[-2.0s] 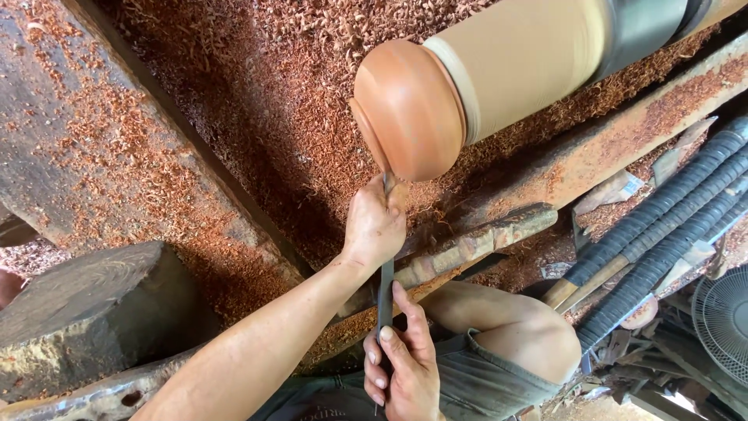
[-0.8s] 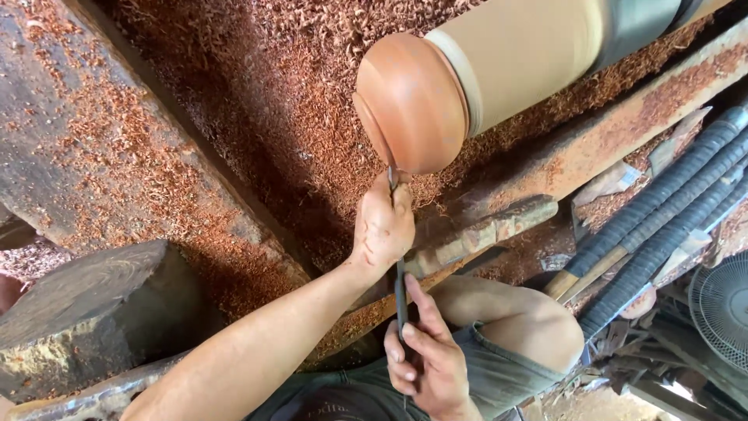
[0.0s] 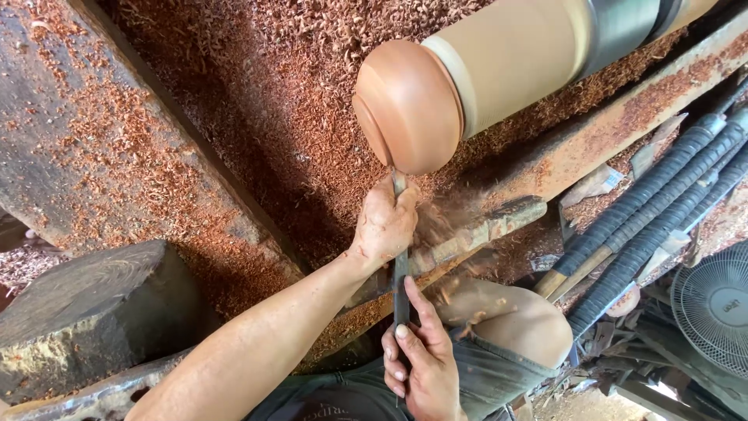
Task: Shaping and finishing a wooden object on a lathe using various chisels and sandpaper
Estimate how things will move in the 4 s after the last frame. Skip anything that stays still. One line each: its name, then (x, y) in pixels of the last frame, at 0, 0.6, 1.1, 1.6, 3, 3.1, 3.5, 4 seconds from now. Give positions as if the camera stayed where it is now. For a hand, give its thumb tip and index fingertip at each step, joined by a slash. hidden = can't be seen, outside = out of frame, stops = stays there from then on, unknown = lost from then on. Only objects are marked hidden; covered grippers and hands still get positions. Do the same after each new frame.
flat steel chisel: (401, 287) (413, 285) (422, 283) (403, 280) (395, 284) (397, 283) (404, 284) (413, 284)
left hand: (411, 199)/(405, 196) (425, 188)/(425, 202) (435, 190)/(432, 198) (420, 188)/(407, 201) (402, 186)/(416, 185) (408, 182)/(418, 187) (418, 185)/(422, 193) (428, 187)/(427, 200)
right hand: (398, 326)/(409, 279) (411, 327)/(422, 279) (420, 326)/(428, 282) (397, 323)/(411, 277) (393, 324)/(406, 278) (395, 325)/(407, 280) (399, 326)/(413, 279) (409, 327)/(421, 281)

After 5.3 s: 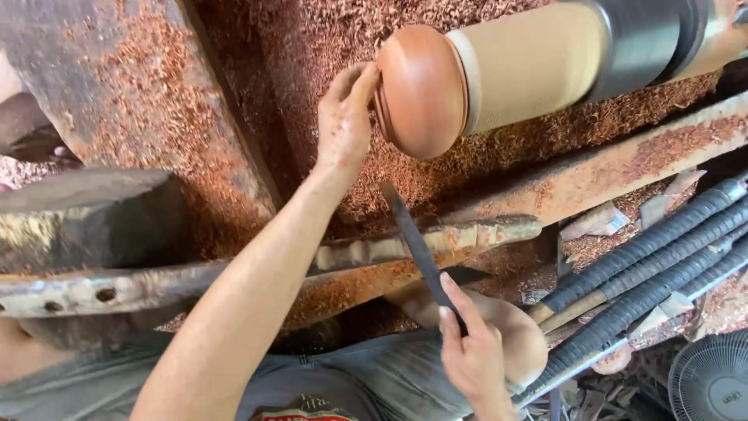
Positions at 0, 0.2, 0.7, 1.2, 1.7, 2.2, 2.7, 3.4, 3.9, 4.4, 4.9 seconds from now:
flat steel chisel: (423, 260) (426, 242) (422, 215) (421, 212) (416, 215) (400, 222) (388, 238) (382, 248) (387, 242) (398, 297) (366, 302)
wooden tool rest bar with holes: (210, 278) (210, 278) (210, 278) (210, 278) (210, 278) (210, 278) (210, 278) (210, 278) (210, 278) (210, 278) (276, 276)
left hand: (372, 70)/(381, 68) (353, 122)/(348, 115) (390, 154)/(400, 164) (389, 150)/(400, 165) (387, 146)/(400, 161) (381, 152)/(394, 158) (379, 148)/(391, 152) (380, 145)/(385, 164) (376, 148)/(385, 162) (379, 125)/(359, 86) (237, 299)/(268, 261)
right hand: (445, 312)/(445, 281) (449, 300)/(450, 267) (446, 273)/(445, 243) (446, 269)/(446, 240) (434, 275)/(438, 244) (409, 286)/(416, 258) (385, 293)/(401, 259) (389, 295)/(394, 258) (384, 294)/(400, 259) (386, 347)/(392, 321) (356, 365)/(374, 332)

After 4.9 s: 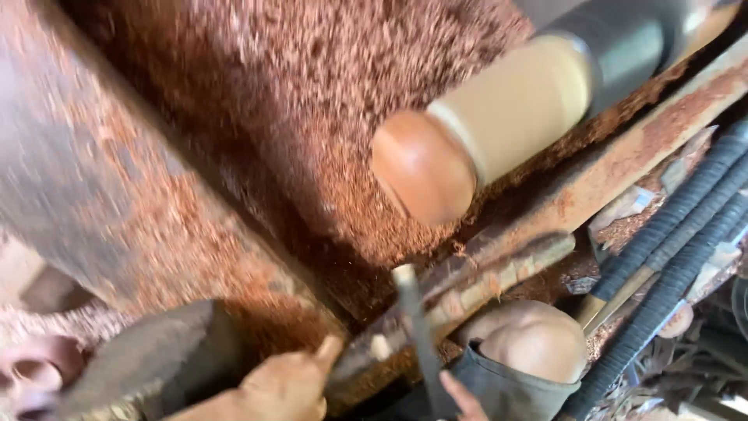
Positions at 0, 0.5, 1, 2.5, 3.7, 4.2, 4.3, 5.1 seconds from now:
flat steel chisel: (423, 345) (305, 365) (317, 307) (324, 292) (329, 284) stops
wooden tool rest bar with holes: (345, 372) (233, 284) (291, 280) stops
left hand: (316, 404)/(330, 354) (182, 315)/(241, 285) (369, 227)/(364, 223) (394, 222)/(389, 237) (394, 212)/(391, 221) (394, 207)/(375, 214) (394, 207)/(374, 214) (389, 211)/(385, 220)
right hand: (435, 413)/(440, 372) outside/(303, 390) (270, 377)/(310, 337) (283, 333)/(321, 307) (289, 337)/(327, 302) (293, 343)/(327, 305) (293, 343)/(326, 305) (288, 334)/(325, 302)

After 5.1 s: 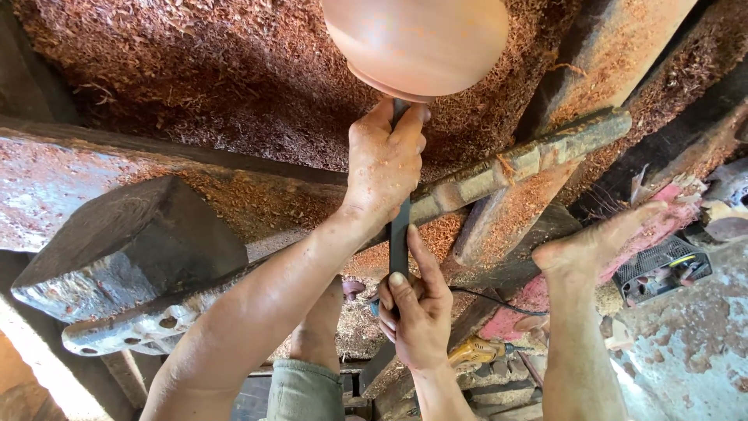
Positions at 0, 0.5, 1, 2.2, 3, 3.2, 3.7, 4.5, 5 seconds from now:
flat steel chisel: (400, 225) (399, 223) (397, 220) (393, 219) (393, 218) (394, 215) (403, 222) outside outside
left hand: (421, 108)/(422, 123) (429, 107)/(434, 122) (439, 110)/(441, 122) (423, 104)/(422, 113) (430, 107)/(434, 116) (434, 109)/(441, 121) (447, 124)/(457, 122) (367, 70)/(375, 51) (491, 99)/(438, 85)
right hand: (392, 277)/(412, 230) (385, 274)/(408, 233) (380, 272)/(402, 235) (388, 276)/(407, 228) (376, 274)/(402, 236) (375, 273)/(400, 236) (386, 288)/(413, 250) outside outside

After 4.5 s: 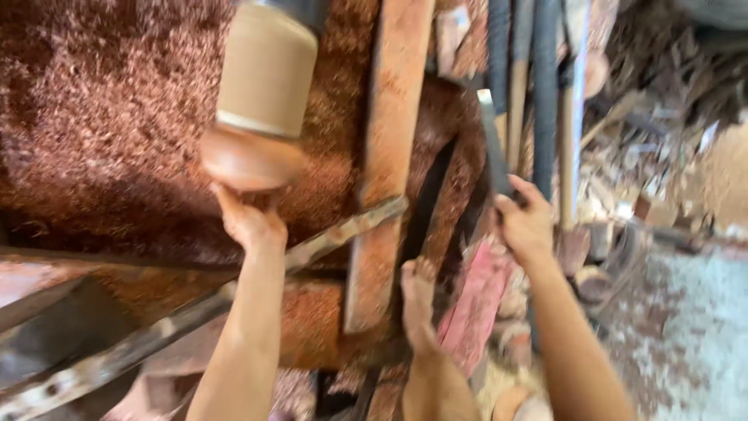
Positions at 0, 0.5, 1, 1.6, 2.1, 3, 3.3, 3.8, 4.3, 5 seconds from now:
flat steel chisel: (494, 152) (483, 29) (478, 38) stops
wooden tool rest bar with holes: (216, 304) (216, 304) (216, 304) (277, 289) (289, 295) (328, 307) (352, 307) stops
folded sandpaper piece: hidden (606, 27) (606, 27) (606, 27) (606, 27) (527, 113) (367, 243) (285, 225) (270, 182) (272, 177)
long chisel with black wrapped handle: (545, 105) (545, 105) (545, 105) (663, 90) (539, 77) stops
left hand: (211, 176)/(228, 171) (265, 178)/(259, 182) (399, 268)/(394, 272) (393, 249)/(378, 240) (305, 301)/(281, 299) (344, 308)/(314, 312) (364, 327)/(319, 306) (276, 221)/(275, 218) (266, 175)/(269, 174) (266, 174)/(274, 171)
right hand: (496, 196)/(505, 178) (479, 79)/(490, 57) (552, 141)/(558, 128) (588, 149)/(606, 110) (544, 57)/(560, 18) (579, 115)/(549, 135) (408, 254)/(405, 254) (312, 242)/(317, 236) (294, 191)/(292, 194) (294, 185)/(289, 183)

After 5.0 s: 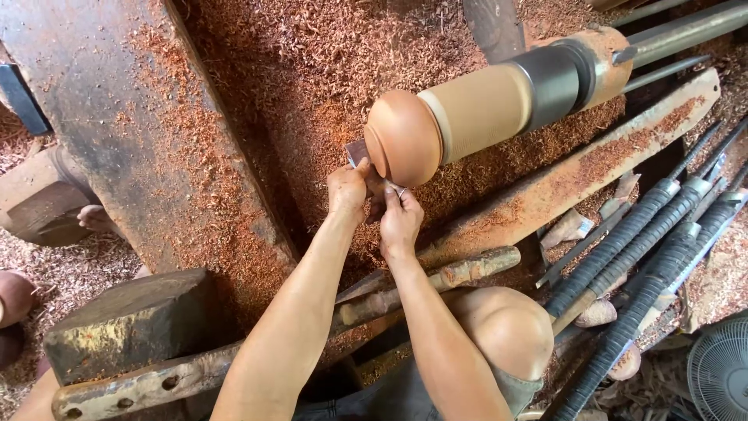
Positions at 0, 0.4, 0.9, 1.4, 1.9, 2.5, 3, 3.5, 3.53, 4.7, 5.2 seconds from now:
folded sandpaper piece: (368, 166) (368, 165) (374, 160) (378, 158) (375, 159) (376, 150) (373, 155) (374, 151) (375, 151) (369, 168) (355, 236)
left hand: (368, 160)/(372, 165) (363, 160)/(370, 167) (377, 176)/(379, 165) (379, 188)/(384, 167) (377, 197)/(377, 168) (377, 189)/(377, 159) (378, 198)/(372, 161) (381, 196)/(374, 162) (383, 197)/(375, 161) (365, 177)/(381, 161) (349, 254)/(353, 208)
right hand: (384, 186)/(379, 182) (389, 188)/(382, 183) (383, 184)/(376, 182) (382, 182)/(371, 176) (380, 187)/(371, 181) (376, 189)/(368, 183) (382, 198)/(374, 195) (387, 194)/(375, 195) (386, 194)/(375, 194) (382, 186)/(371, 198) (374, 245)/(371, 242)

